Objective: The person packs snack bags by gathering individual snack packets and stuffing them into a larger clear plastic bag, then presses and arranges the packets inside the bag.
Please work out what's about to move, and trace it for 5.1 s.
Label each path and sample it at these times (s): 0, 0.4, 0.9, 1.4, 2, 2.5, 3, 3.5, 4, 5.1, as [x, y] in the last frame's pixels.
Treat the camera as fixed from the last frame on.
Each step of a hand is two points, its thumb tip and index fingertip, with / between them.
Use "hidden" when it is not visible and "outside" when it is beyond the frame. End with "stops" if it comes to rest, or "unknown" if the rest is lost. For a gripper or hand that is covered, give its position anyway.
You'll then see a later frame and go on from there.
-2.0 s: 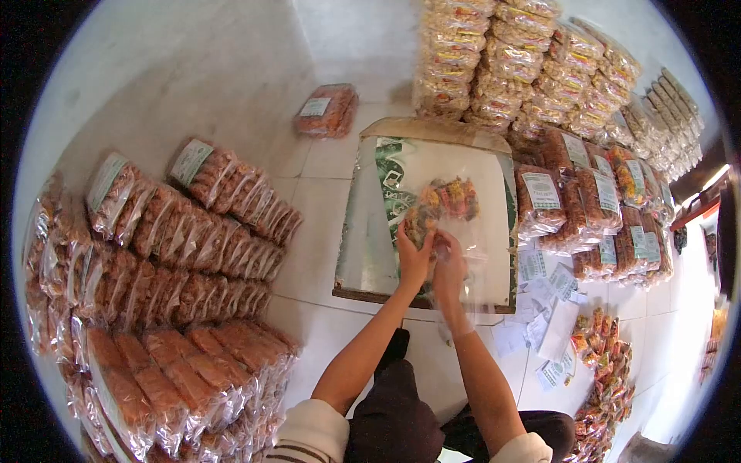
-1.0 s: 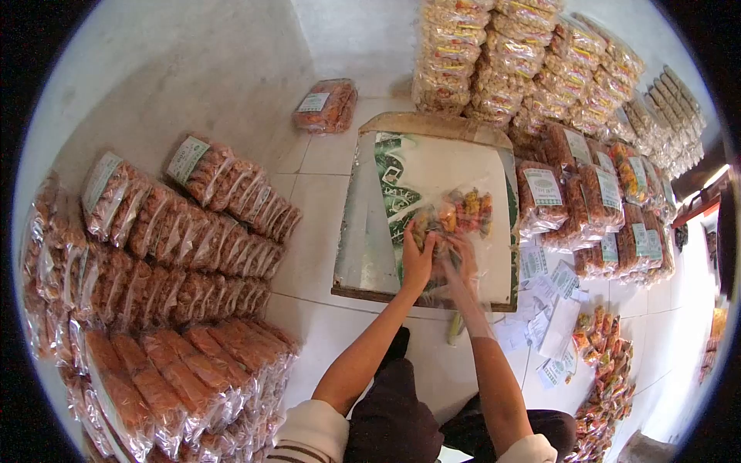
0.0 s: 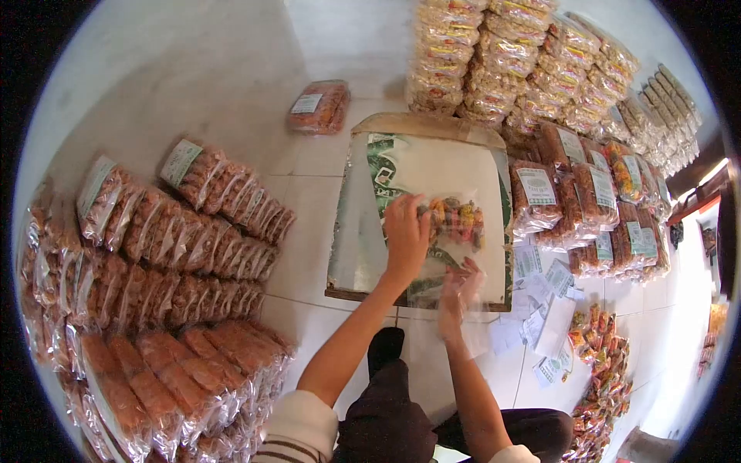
left hand: [429, 212]/[421, 196] [472, 220]/[479, 199] [483, 232]/[477, 229] [484, 244]/[484, 232] [460, 205]/[444, 196] [440, 202]/[428, 196] [446, 214]/[437, 203] [449, 221]/[444, 198] [432, 220]/[419, 199] [421, 266]/[400, 237]
right hand: [445, 271]/[458, 260] [469, 250]/[491, 245] [471, 243]/[481, 234] [457, 247]/[468, 230] [460, 236]/[469, 224] [446, 263]/[457, 251] [438, 258]/[442, 246] [453, 249]/[458, 239] [445, 244]/[453, 239] [426, 238]/[446, 229]

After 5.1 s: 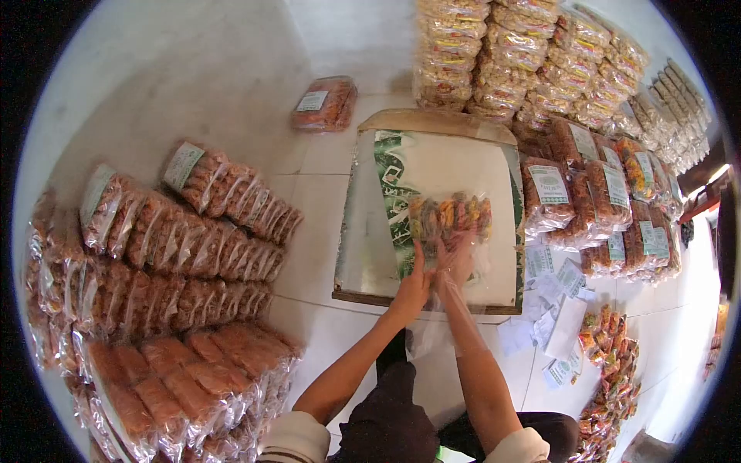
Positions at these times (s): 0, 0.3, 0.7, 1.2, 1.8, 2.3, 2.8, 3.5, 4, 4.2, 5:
large clear plastic bag of snack packets: [449, 234] [449, 232] [462, 242] [458, 238] [452, 236] [454, 225] stops
bunch of colorful snack packets: hidden hidden hidden hidden hidden hidden hidden [572, 459] [578, 453] [592, 447] hidden
left hand: [430, 268]/[408, 239] [430, 272]/[411, 239] [473, 226]/[479, 198] [485, 248]/[501, 229] [481, 238]/[500, 224] [633, 422]/[640, 409] outside/[527, 460] [550, 446]/[552, 438] [566, 448]/[561, 446] [589, 437]/[586, 434] [633, 447]/[656, 429]
right hand: [435, 239]/[456, 230] [440, 238]/[457, 227] [460, 268]/[476, 258] [479, 252]/[490, 237] [470, 303]/[468, 282] [606, 462]/[613, 455] outside [563, 462]/[572, 462] [576, 454]/[579, 460] [586, 454]/[587, 449] unknown

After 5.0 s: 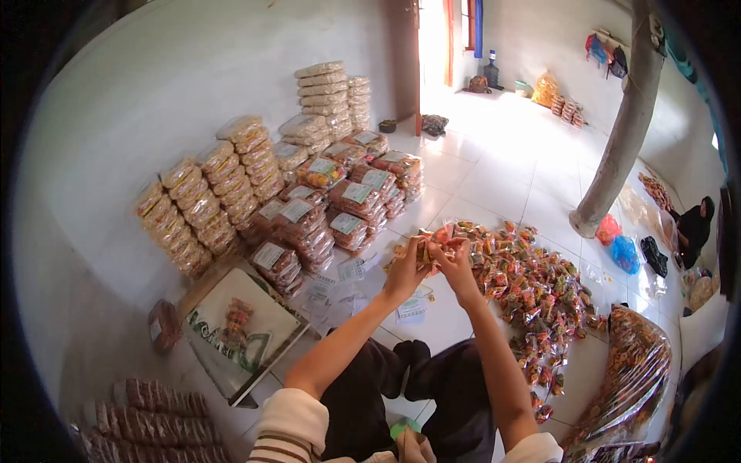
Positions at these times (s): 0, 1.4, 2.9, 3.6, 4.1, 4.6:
large clear plastic bag of snack packets: [236, 325] [236, 325] [240, 331] [253, 333] [249, 334] [240, 335]
bunch of colorful snack packets: [432, 249] [301, 343] [272, 362] [247, 333] [238, 335] [227, 334]
left hand: [434, 265]/[424, 238] [303, 357]/[290, 348] [251, 350]/[249, 349] [244, 343]/[240, 348] [248, 347]/[237, 359] [254, 360]/[262, 365]
right hand: [434, 245]/[444, 239] [299, 328]/[308, 321] [271, 350]/[270, 343] [252, 331]/[261, 322] [255, 337]/[246, 328] [242, 346]/[234, 336]

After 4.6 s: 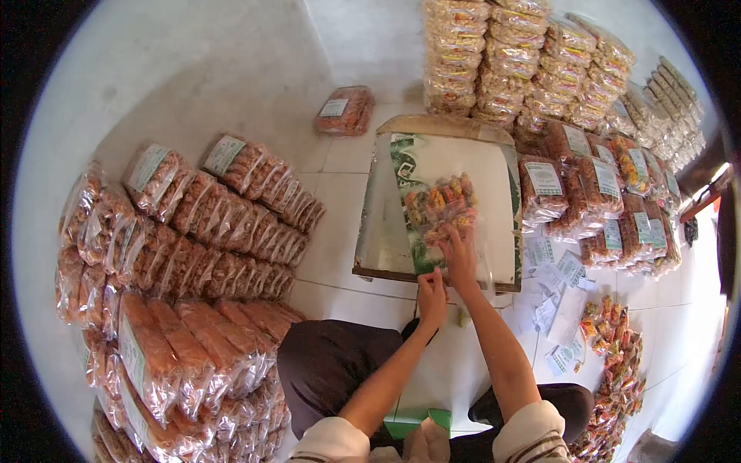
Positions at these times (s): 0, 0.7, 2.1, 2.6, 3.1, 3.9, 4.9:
bunch of dark and orange snack packets: hidden hidden hidden outside outside [633, 418] [553, 337]
left hand: [438, 270]/[437, 279] [425, 232]/[418, 217] [616, 423]/[618, 416] [539, 453]/[539, 450] outside/[547, 455] [647, 398]/[644, 394] [531, 373]/[565, 272]
right hand: [442, 242]/[447, 226] [437, 246]/[448, 229] [606, 444]/[610, 438] outside outside [639, 427]/[630, 424] [536, 371]/[568, 299]

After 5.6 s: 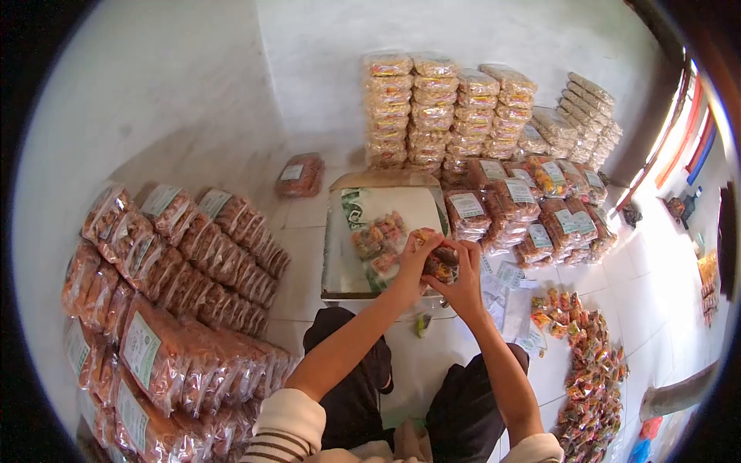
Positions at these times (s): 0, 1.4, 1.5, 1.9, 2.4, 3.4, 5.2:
bunch of dark and orange snack packets: [441, 264] [432, 309] [426, 306] [427, 314] [402, 280] [370, 262] [368, 260]
left hand: [438, 236]/[434, 235] [423, 295]/[415, 294] [422, 292]/[414, 291] [423, 292]/[414, 292] [369, 270]/[362, 272] [377, 267]/[365, 272] [381, 262]/[356, 262]
right hand: [431, 277]/[451, 240] [421, 314]/[437, 301] [415, 309]/[430, 293] [418, 315]/[427, 305] [395, 292]/[405, 280] [386, 268]/[376, 244] [385, 264]/[389, 246]

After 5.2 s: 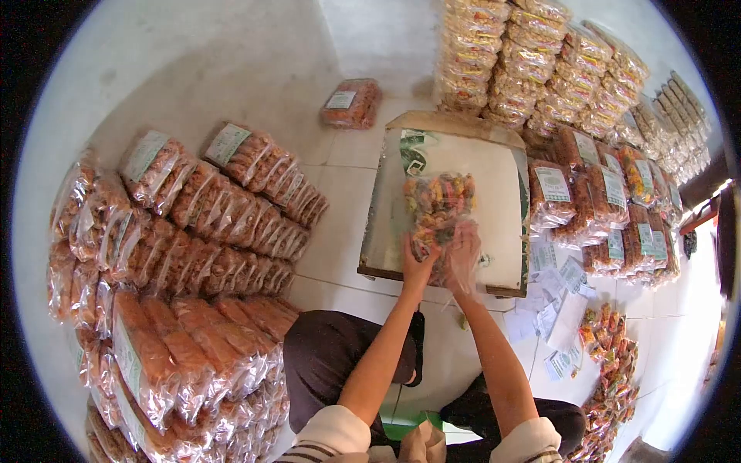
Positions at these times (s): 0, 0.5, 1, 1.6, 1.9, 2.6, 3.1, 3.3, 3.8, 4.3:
left hand: [443, 246]/[408, 233] [438, 244]/[404, 231] [437, 248]/[404, 230] [442, 248]/[410, 234] [435, 242]/[402, 245] [444, 254]/[404, 241] [632, 396]/[642, 371] [600, 416]/[604, 404] [527, 456]/[531, 451] outside
right hand: [446, 246]/[456, 222] [446, 251]/[453, 229] [444, 244]/[462, 231] [447, 227]/[460, 226] [442, 263]/[454, 242] [450, 310]/[456, 288] [635, 397]/[642, 385] [590, 436]/[592, 430] outside outside

